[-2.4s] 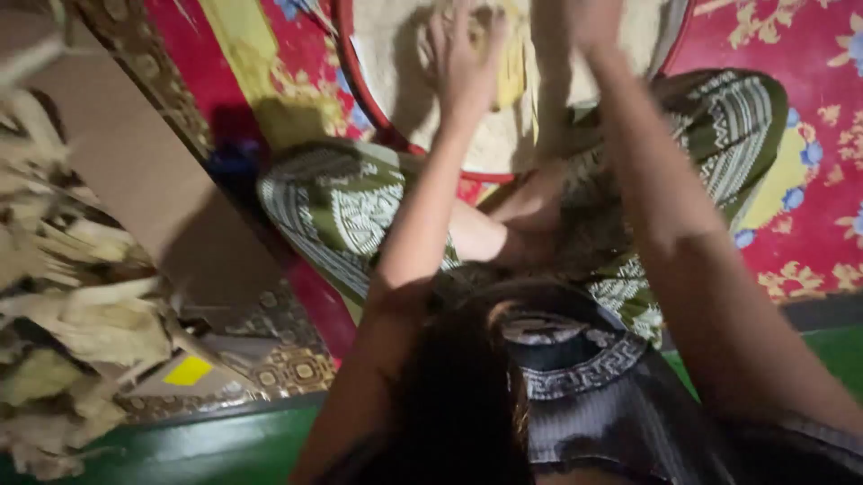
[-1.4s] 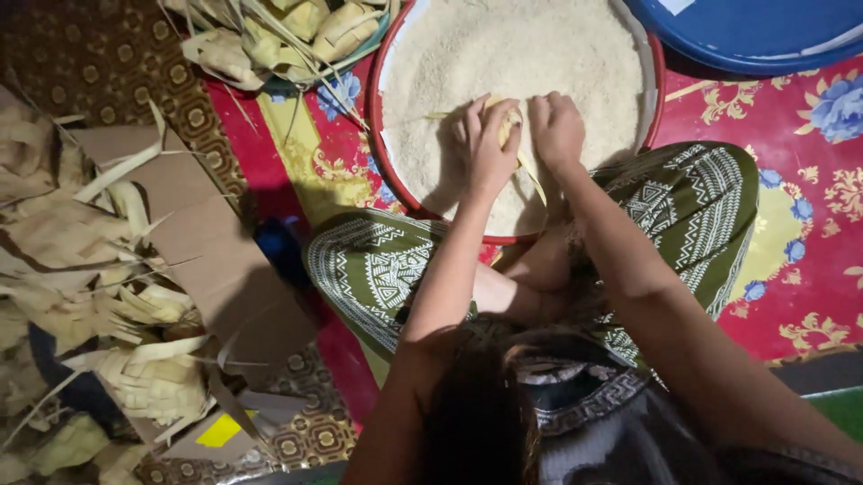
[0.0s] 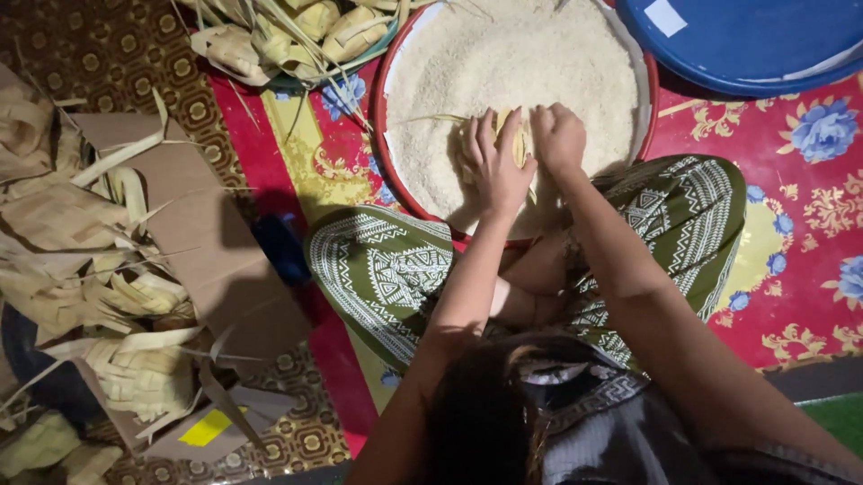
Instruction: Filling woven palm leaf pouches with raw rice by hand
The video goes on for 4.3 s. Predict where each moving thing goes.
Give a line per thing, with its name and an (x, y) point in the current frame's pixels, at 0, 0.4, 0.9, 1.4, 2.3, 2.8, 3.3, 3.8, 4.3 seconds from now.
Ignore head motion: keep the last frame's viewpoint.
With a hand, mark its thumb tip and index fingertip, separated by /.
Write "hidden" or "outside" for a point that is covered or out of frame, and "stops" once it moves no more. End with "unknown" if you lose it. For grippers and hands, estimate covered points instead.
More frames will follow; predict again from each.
woven palm leaf pouch: (507, 140) (508, 139) (505, 139) (491, 132) (507, 136) stops
left hand: (530, 157)/(520, 110) (526, 160)/(519, 113) (522, 159)/(514, 114) (517, 147)/(493, 103) (527, 161)/(515, 104) stops
right hand: (534, 108)/(544, 123) (558, 75)/(541, 82) (563, 77)/(552, 82) (582, 112)/(595, 106) (526, 107)/(530, 87) (573, 52)/(553, 80) (572, 78)/(568, 89) (536, 116)/(544, 114) (524, 83)/(521, 79)

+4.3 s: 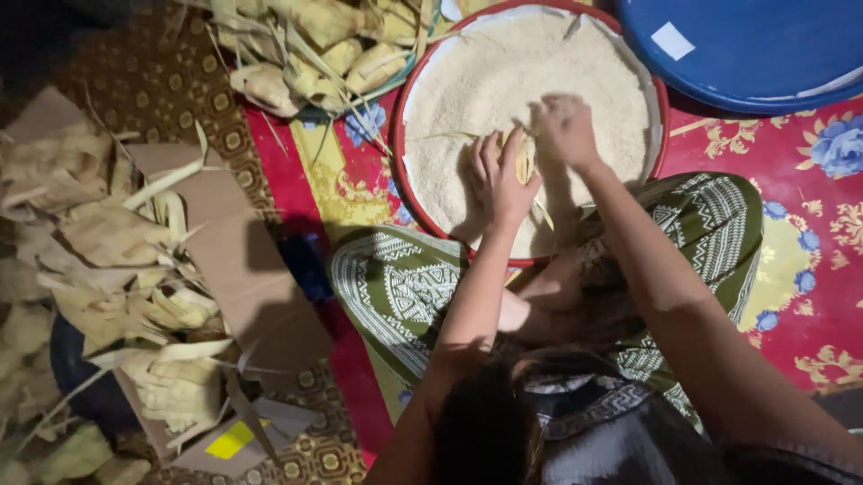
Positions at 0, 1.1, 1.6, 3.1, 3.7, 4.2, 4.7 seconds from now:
right hand: (536, 110)/(533, 107) (548, 74)/(541, 94) (544, 84)/(540, 99) (537, 133)/(538, 129) (555, 134)/(554, 125) (555, 135)/(563, 123) (555, 135)/(562, 124)

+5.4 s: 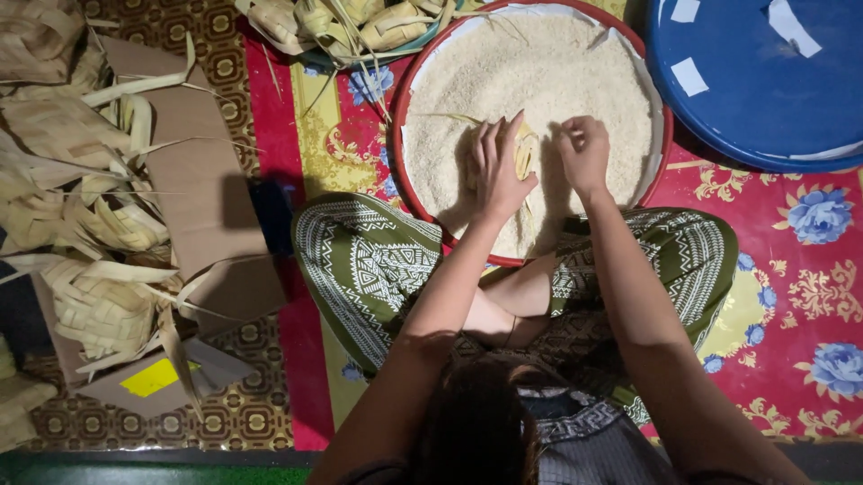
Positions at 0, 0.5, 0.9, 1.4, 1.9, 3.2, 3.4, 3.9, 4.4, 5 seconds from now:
left hand: (534, 175)/(522, 115) (533, 175)/(508, 108) (532, 175)/(510, 108) (537, 175)/(523, 115) (544, 178)/(535, 123) (532, 169)/(535, 131) (530, 172)/(541, 134) (543, 171)/(542, 124) stops
right hand: (560, 134)/(565, 126) (546, 148)/(532, 129) (550, 142)/(541, 129) (576, 137)/(583, 120) (566, 142)/(570, 138) (557, 135)/(554, 147) (590, 107)/(579, 111) (557, 125)/(562, 136) (579, 99)/(576, 118) (593, 72)/(581, 90)

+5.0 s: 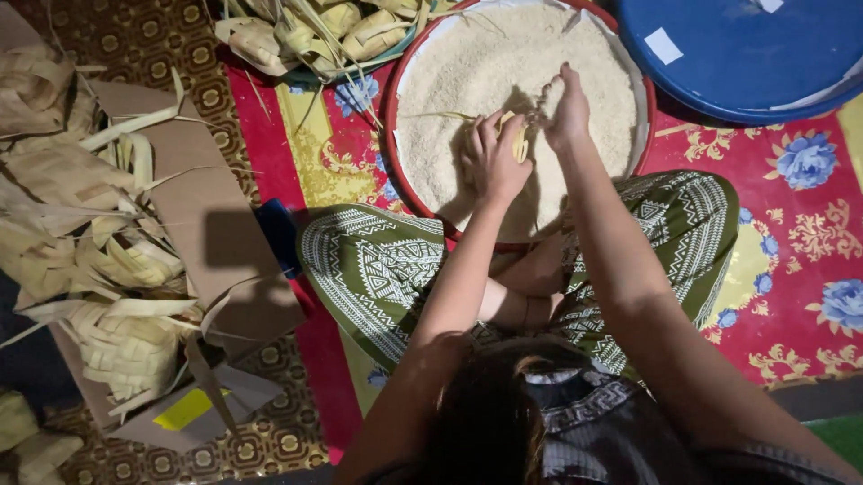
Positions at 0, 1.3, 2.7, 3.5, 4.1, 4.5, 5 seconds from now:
right hand: (568, 62)/(559, 82) (568, 115)/(567, 138) (567, 131)/(569, 129) (556, 132)/(565, 122) (555, 131)/(565, 124) (552, 135)/(559, 107) (557, 128)/(561, 112)

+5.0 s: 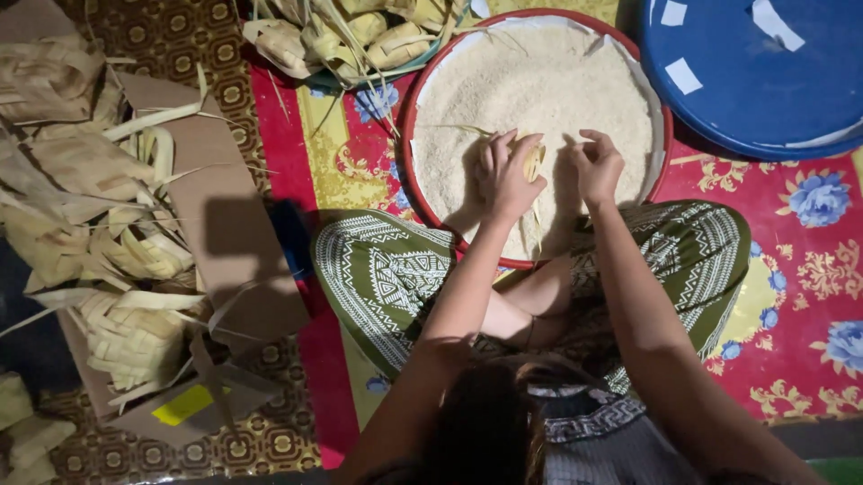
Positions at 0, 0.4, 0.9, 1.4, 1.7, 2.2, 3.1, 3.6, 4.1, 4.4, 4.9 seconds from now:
woven palm leaf pouch: (525, 162) (526, 167) (528, 160) (535, 161) (534, 159) (536, 149) (539, 147) (544, 151) stops
left hand: (543, 180)/(542, 139) (543, 180)/(542, 141) (542, 181)/(546, 137) (553, 178)/(553, 137) (551, 174)/(551, 134) (555, 169)/(555, 130) (558, 167)/(557, 127) (563, 169)/(563, 129) stops
right hand: (575, 147)/(580, 132) (542, 155)/(549, 124) (593, 93)/(574, 110) (559, 148)/(569, 145) (570, 133)/(579, 122) (577, 138)/(575, 137) (572, 153)/(579, 137) (574, 155)/(577, 144) (572, 135)/(597, 120) (601, 113)/(596, 130) (564, 137)/(575, 133)

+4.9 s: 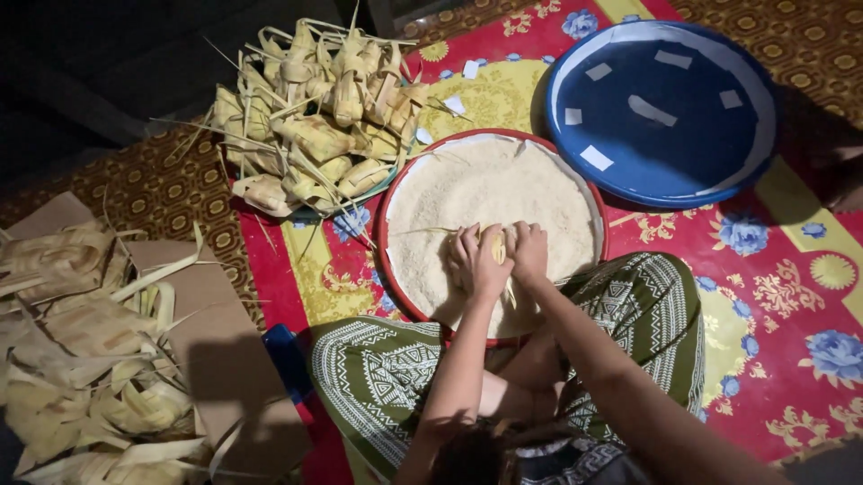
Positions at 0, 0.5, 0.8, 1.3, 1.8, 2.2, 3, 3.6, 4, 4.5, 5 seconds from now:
left hand: (508, 260)/(501, 230) (504, 257)/(496, 225) (507, 259)/(499, 225) (504, 259)/(495, 226) (503, 267)/(491, 232) (501, 268)/(488, 233) (502, 248)/(484, 238) (498, 261)/(490, 241) (501, 265)/(486, 242) (498, 267)/(488, 243) (495, 272)/(489, 246)
right hand: (505, 231)/(513, 227) (511, 210)/(524, 205) (510, 235)/(523, 237) (496, 230)/(508, 207) (514, 203)/(514, 211) (502, 242)/(506, 235) (499, 248)/(524, 244) (489, 226)/(489, 213) (515, 214)/(517, 224) (486, 247)/(484, 223) (509, 204)/(508, 221)

